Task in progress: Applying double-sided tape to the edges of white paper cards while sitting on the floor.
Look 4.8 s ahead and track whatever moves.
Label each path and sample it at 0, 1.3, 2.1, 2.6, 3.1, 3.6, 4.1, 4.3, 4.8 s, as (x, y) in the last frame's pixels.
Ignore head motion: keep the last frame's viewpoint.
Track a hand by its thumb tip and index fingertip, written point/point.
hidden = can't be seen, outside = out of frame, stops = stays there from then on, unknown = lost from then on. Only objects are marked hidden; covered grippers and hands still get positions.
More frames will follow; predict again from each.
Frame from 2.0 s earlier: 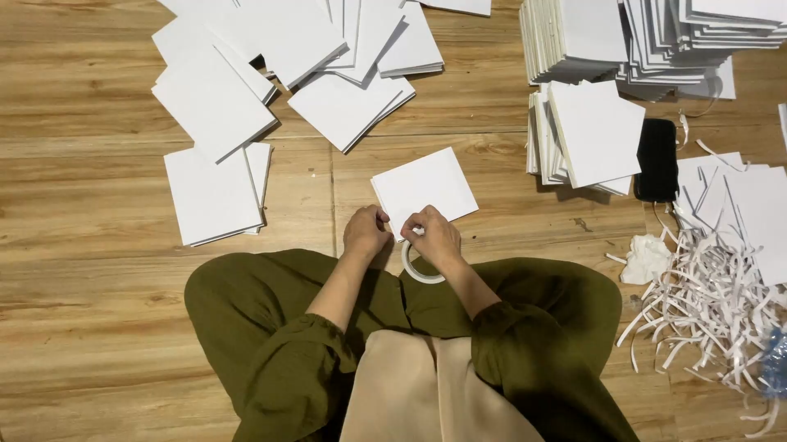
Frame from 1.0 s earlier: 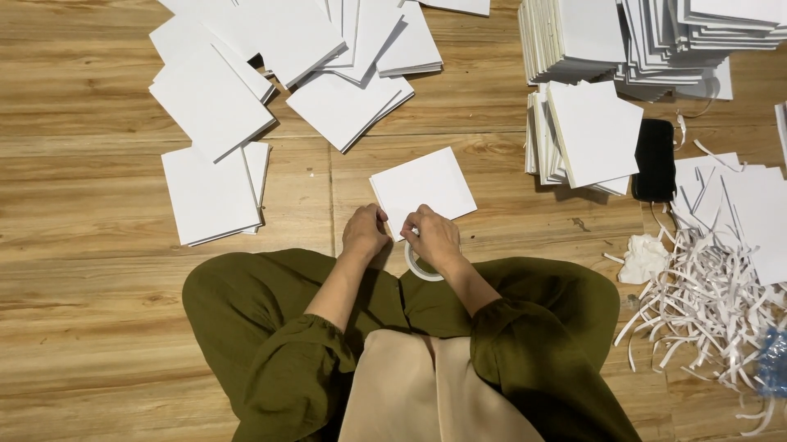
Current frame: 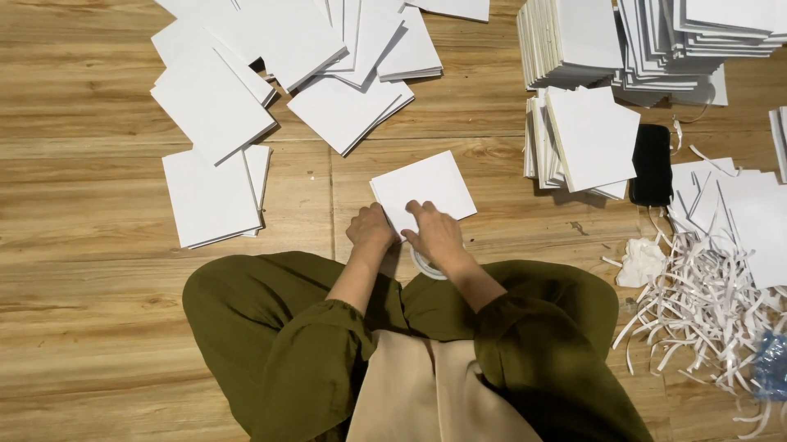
roll of white double-sided tape: (432, 260) (503, 223) (504, 226) (503, 227) (502, 228) (502, 241) (446, 276) (446, 276) (502, 234)
left hand: (389, 235)/(380, 220) (390, 233)/(381, 222) (389, 236)/(382, 223) (386, 236)/(382, 223) (386, 233)/(383, 224) (383, 224)/(377, 213) (423, 259)/(433, 243) (428, 263)/(438, 243) (427, 263)/(439, 243)
right hand: (411, 233)/(411, 213) (475, 208)/(481, 208) (475, 207)/(482, 206) (475, 207)/(480, 206) (477, 207)/(481, 207) (478, 217)/(480, 215) (445, 246)/(450, 246) (446, 248)/(449, 247) (450, 236)/(452, 231)

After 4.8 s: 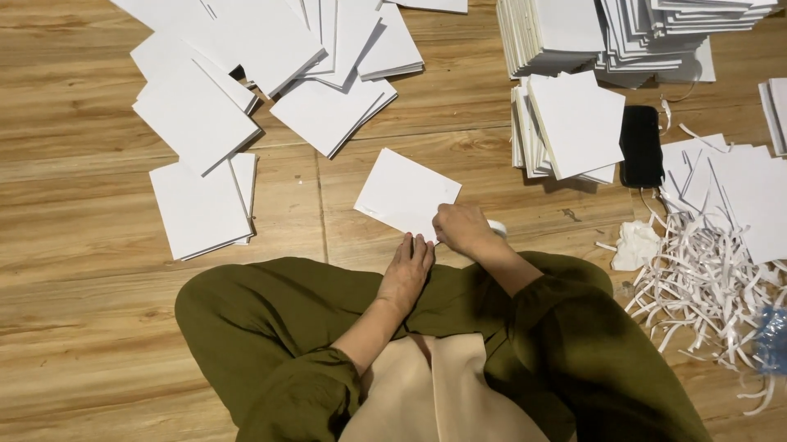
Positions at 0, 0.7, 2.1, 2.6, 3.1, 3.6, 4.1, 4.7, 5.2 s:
roll of white double-sided tape: (493, 230) (472, 268) (494, 226) (489, 217) (489, 214) (499, 191) (504, 179) (510, 167) (509, 163)
right hand: (441, 235)/(443, 229) (435, 244)/(449, 233) (439, 237)/(440, 224) (437, 237)/(442, 232) (437, 235)/(442, 232) (451, 236)/(455, 222) (459, 198)/(463, 190) (458, 190)/(459, 185) (457, 185)/(459, 182)

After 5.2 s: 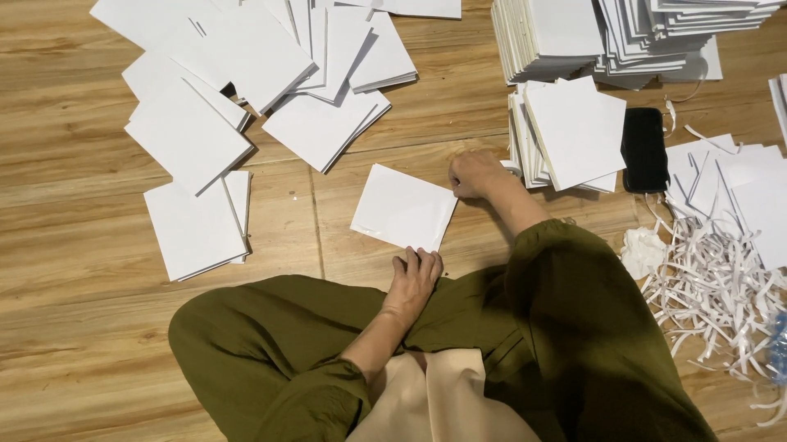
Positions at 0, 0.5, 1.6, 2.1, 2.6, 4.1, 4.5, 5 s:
white paper card: (403, 207) (376, 178) (382, 200) stops
roll of white double-sided tape: (509, 169) (462, 202) (453, 252) (461, 247) (484, 222) (465, 237) stops
left hand: (425, 270)/(432, 251) (381, 239)/(387, 225) (408, 252)/(391, 229) (405, 241)/(390, 226) (406, 248)/(390, 230) (383, 244)/(390, 235) stops
right hand: (457, 192)/(459, 189) (440, 191)/(442, 193) (432, 234)/(431, 232) (432, 236)/(433, 233) (432, 220)/(435, 218) (438, 219)/(438, 217) stops

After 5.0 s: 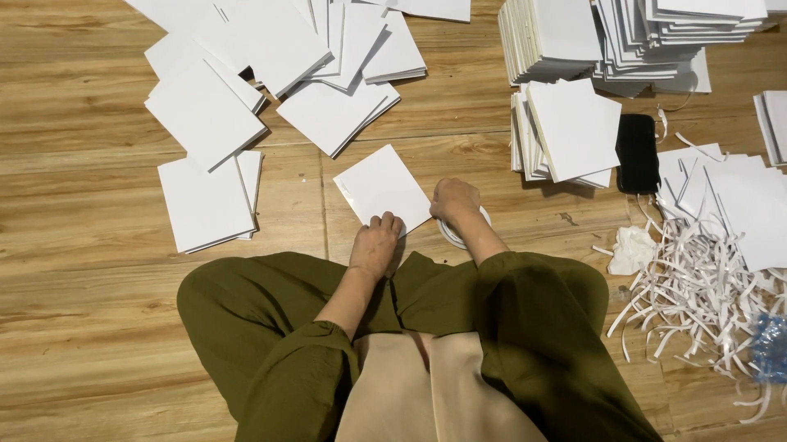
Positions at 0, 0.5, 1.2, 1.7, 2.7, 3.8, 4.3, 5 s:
white paper card: (382, 189) (418, 186) (419, 191) stops
roll of white double-sided tape: (462, 228) (438, 271) (449, 272) (486, 230) (488, 215) (482, 213) stops
left hand: (387, 231)/(392, 223) (408, 230)/(415, 212) (413, 262)/(421, 240) (412, 262)/(421, 241) (412, 268)/(425, 244) (416, 263)/(425, 246) stops
right hand: (440, 207)/(440, 207) (431, 238)/(432, 242) (431, 242)/(432, 241) (433, 237)/(437, 232) (440, 227)/(442, 224) stops

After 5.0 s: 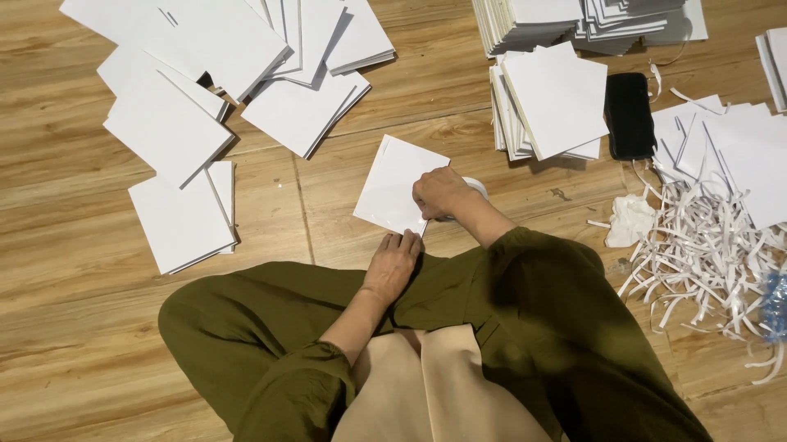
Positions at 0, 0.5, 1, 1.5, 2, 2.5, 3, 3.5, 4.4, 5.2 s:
roll of white double-sided tape: (470, 192) (470, 179) (466, 162) (465, 160) (466, 158) (469, 166) (467, 177) (469, 177) (475, 178) (491, 178)
left hand: (408, 250)/(416, 234) (411, 251)/(418, 237) (411, 249)/(418, 236) (410, 247)/(417, 236) (410, 248)/(417, 235) (408, 246)/(412, 237) (388, 247)/(390, 243) (388, 248)/(390, 244) (388, 249)/(391, 243) (382, 250)/(388, 227)
right hand: (427, 215)/(428, 210) (430, 216)/(425, 210) (446, 168)/(447, 161) (447, 159)/(446, 153) (452, 154)/(447, 150) (454, 158)/(449, 155) (448, 170)/(445, 167) (444, 168)/(444, 167) (447, 166)/(444, 166) (451, 173)/(454, 165)

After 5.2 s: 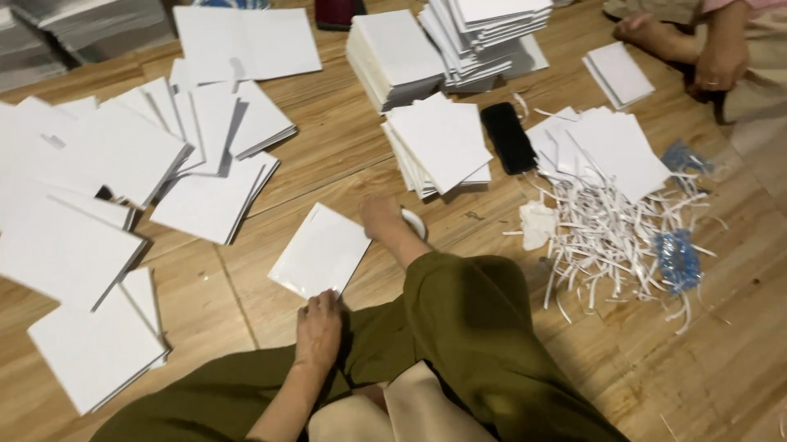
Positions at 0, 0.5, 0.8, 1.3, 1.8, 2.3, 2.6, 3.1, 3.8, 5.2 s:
white paper card: (320, 253) (322, 251) (304, 248) (308, 251) (304, 255) (298, 275) (305, 269) (315, 261) stops
roll of white double-sided tape: (413, 223) (421, 249) (397, 273) (400, 285) (395, 275) (401, 259) (393, 292) (415, 279) (402, 248) (386, 198)
left hand: (327, 316)/(328, 291) (306, 337)/(302, 293) (305, 308)/(297, 257) (349, 307)/(351, 276) (351, 310)/(351, 279) (354, 322)/(349, 285) (353, 326)/(348, 283) (350, 331)/(353, 290) (349, 323)/(354, 291) (346, 328)/(352, 295)
right hand: (376, 227)/(378, 219) (380, 249)/(385, 241) (361, 263)/(363, 261) (362, 267)/(367, 269) (354, 270)/(361, 264) (357, 267)/(360, 258) (361, 281)/(361, 276) (367, 285)/(373, 275) (364, 278)/(359, 258) (356, 224)/(352, 225)

